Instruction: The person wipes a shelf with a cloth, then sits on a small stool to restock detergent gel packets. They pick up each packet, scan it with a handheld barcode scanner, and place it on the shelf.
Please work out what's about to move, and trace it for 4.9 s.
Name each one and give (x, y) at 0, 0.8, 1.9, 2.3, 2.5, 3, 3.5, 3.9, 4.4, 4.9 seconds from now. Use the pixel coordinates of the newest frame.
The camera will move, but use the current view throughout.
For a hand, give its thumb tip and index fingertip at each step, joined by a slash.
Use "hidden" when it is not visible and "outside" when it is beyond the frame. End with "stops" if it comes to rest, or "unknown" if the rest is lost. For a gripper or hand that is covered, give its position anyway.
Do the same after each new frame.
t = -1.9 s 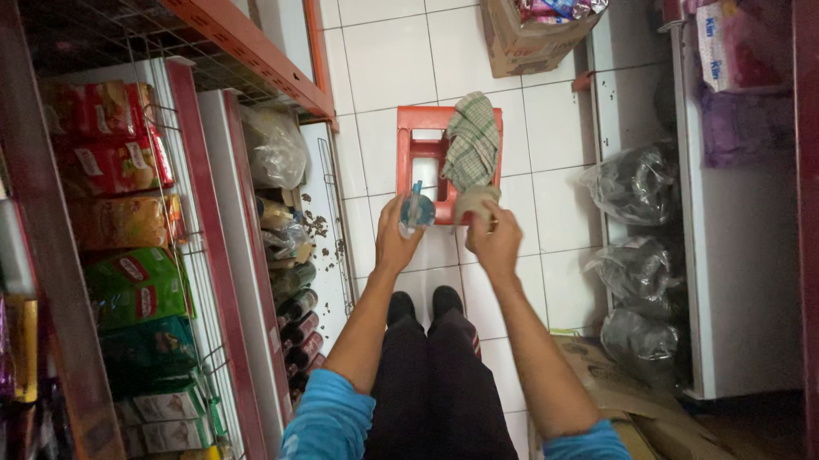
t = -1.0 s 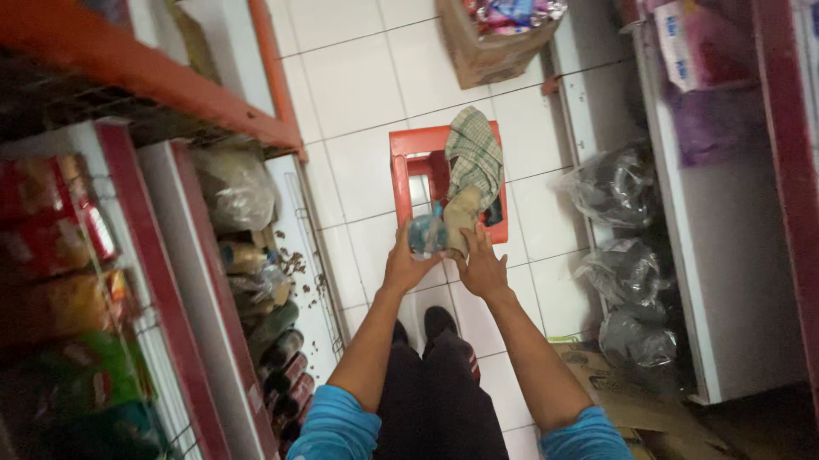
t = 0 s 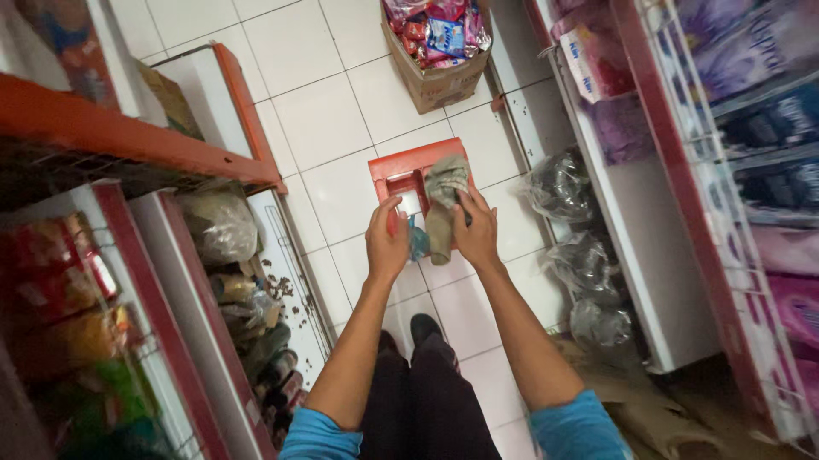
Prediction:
green checkered cloth: (447, 180) outside hidden hidden hidden hidden hidden hidden hidden hidden
left hand: (404, 212)/(399, 196) outside unknown
right hand: (456, 208)/(458, 192) outside outside unknown

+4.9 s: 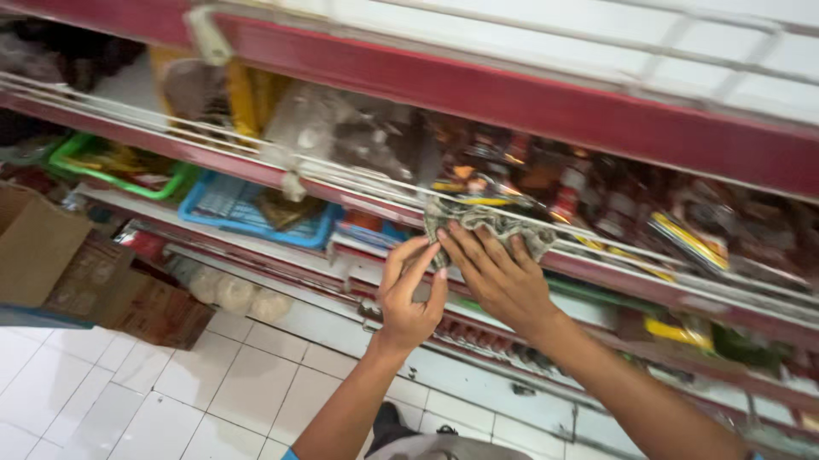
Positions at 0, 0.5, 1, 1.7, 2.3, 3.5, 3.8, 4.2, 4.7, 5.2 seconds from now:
green checkered cloth: (486, 230) (345, 189) (342, 119) (372, 27) outside outside outside outside outside outside
left hand: (442, 270)/(436, 244) (328, 233)/(311, 204) (309, 233)/(296, 199) (366, 151)/(334, 85) outside outside (597, 112)/(626, 71) (504, 88)/(502, 21) (403, 24)/outside (403, 31)/outside
right hand: (468, 266)/(446, 233) (350, 227)/(317, 186) (341, 199)/(285, 169) (395, 128)/(317, 42) outside outside outside (520, 77)/(455, 53) (373, 11)/outside outside

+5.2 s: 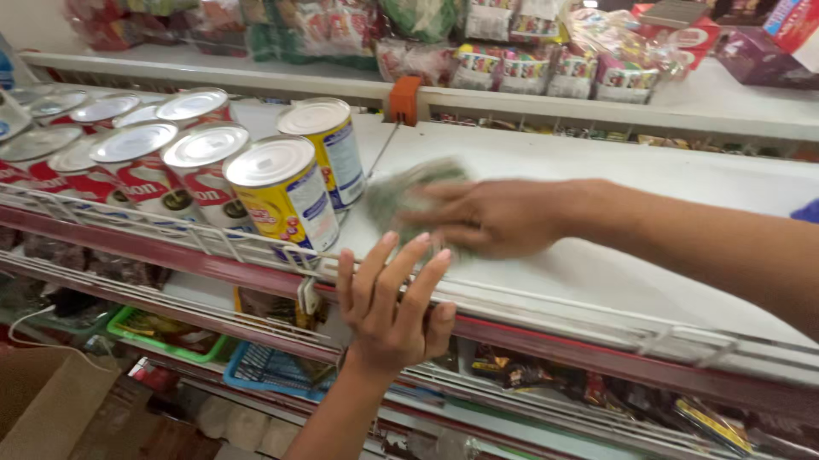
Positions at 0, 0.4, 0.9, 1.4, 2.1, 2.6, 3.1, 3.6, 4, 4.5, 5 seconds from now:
green checkered cloth: (416, 198) (577, 222) (818, 300) outside outside outside outside outside (472, 442) (443, 437) outside
left hand: (450, 299)/(443, 254) (609, 356)/(615, 304) outside outside outside outside outside outside outside/(453, 453) outside/(423, 451) outside
right hand: (444, 244)/(411, 220) (598, 271)/(547, 233) outside/(815, 318) outside outside outside outside outside outside/(457, 442) outside/(438, 442) outside

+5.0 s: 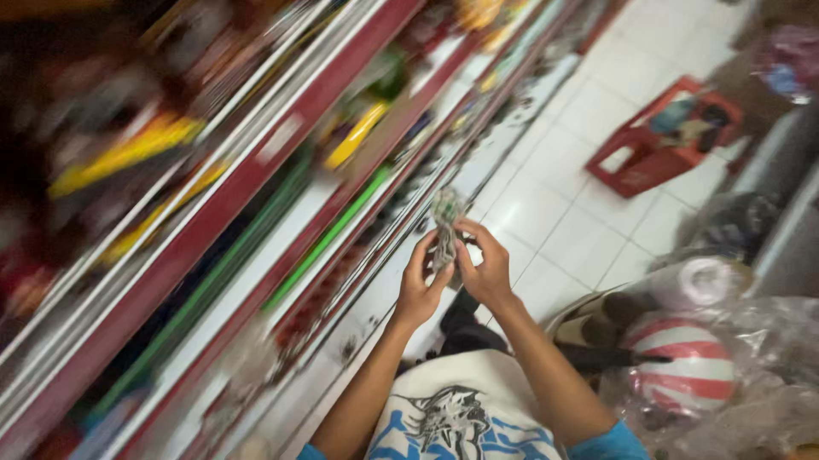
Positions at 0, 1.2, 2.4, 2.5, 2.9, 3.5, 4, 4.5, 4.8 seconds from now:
green checkered cloth: (444, 227) (723, 92) (683, 136) (693, 134) (695, 140) (775, 80) (799, 70) (787, 79) (787, 84)
blue spray bottle: (671, 116) (671, 116) (692, 102) (697, 98) (713, 103) (805, 28) (811, 36) (786, 47) (773, 54)
beige rag: (692, 133) (692, 133) (700, 121) (711, 119) (709, 127) (804, 63) outside (809, 66) (809, 68)
black barcode scanner: (713, 124) (713, 124) (713, 124) (717, 119) (707, 121) (815, 62) outside outside outside
left hand: (451, 266)/(439, 232) (713, 85)/(710, 86) (701, 93)/(703, 84) (710, 90)/(711, 82) (724, 97)/(723, 90) (809, 28)/(809, 19) (796, 40)/(805, 28) (766, 51)/(780, 38) (757, 61)/(755, 58)
right hand: (460, 241)/(458, 225) (744, 80)/(774, 76) (675, 137)/(697, 136) (692, 134)/(719, 132) (690, 135)/(715, 140) (789, 72)/(808, 82) (784, 64)/(818, 74) (770, 84)/(788, 77) (767, 75)/(762, 86)

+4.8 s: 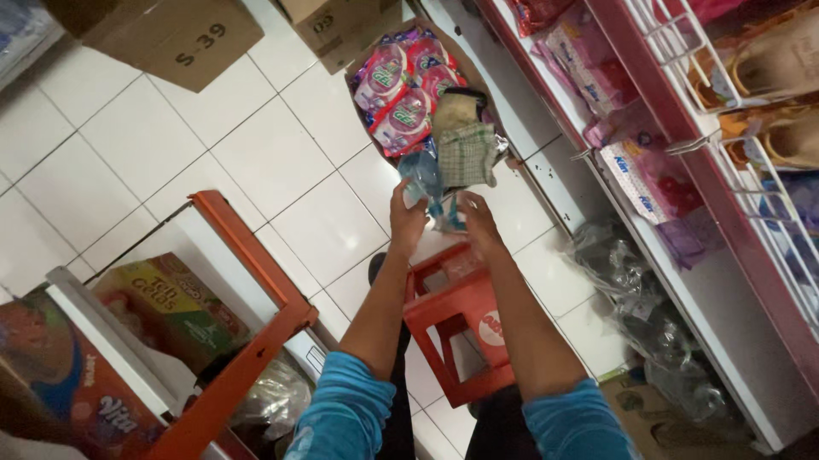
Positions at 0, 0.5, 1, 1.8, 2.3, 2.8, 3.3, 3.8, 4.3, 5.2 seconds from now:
blue spray bottle: (424, 180) (404, 129) (408, 117) (590, 410) stops
red plastic crate stool: (463, 326) (463, 326) (463, 326) (445, 319) (390, 323) stops
cardboard box of detergent packets: (422, 109) (422, 109) (422, 109) (422, 109) (422, 109) (422, 109) (422, 109) (439, 132) (482, 212) (554, 346)
left hand: (425, 202)/(412, 184) (407, 175)/(389, 148) (425, 188)/(414, 151) (435, 358)/(404, 337) (389, 345)/(368, 329) (464, 230)/(452, 203) (452, 208)/(453, 191) (466, 247)/(465, 231) (499, 329)/(504, 309) outside/(588, 432)
right hand: (456, 206)/(463, 197) (453, 148)/(461, 144) (450, 172)/(445, 183) (486, 346)/(497, 309) (451, 317)/(454, 294) (505, 200)/(499, 180) (498, 182)/(486, 178) (512, 224)/(500, 220) (547, 310)/(538, 306) (622, 427)/(616, 420)

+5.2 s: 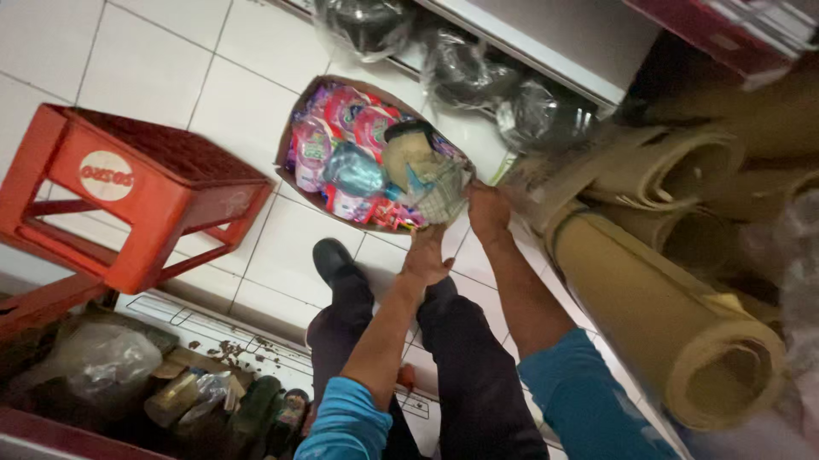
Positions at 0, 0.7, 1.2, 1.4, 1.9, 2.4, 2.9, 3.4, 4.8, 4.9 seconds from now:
red plastic crate stool: (128, 194) (128, 194) (147, 181) (165, 139) (185, 117) (181, 128) stops
cardboard box of detergent packets: (371, 156) (405, 170) (405, 170) (405, 170) (405, 170) (405, 170) (405, 170) (408, 176) (415, 174) (414, 173)
left hand: (452, 260)/(441, 223) (270, 240)/(253, 223) (176, 238)/(145, 219) (183, 200)/(158, 177) (190, 179)/(157, 145) (272, 194)/(268, 188) (373, 165)/(366, 160) (407, 151)/(441, 129) (354, 133)/(391, 128) (358, 135)/(395, 129)
right hand: (473, 196)/(465, 193) (309, 230)/(305, 215) (205, 209)/(175, 174) (211, 171)/(188, 126) (198, 140)/(188, 94) (334, 179)/(329, 189) (420, 173)/(414, 190) (413, 188)/(438, 208) (342, 193)/(367, 204) (353, 198)/(373, 209)

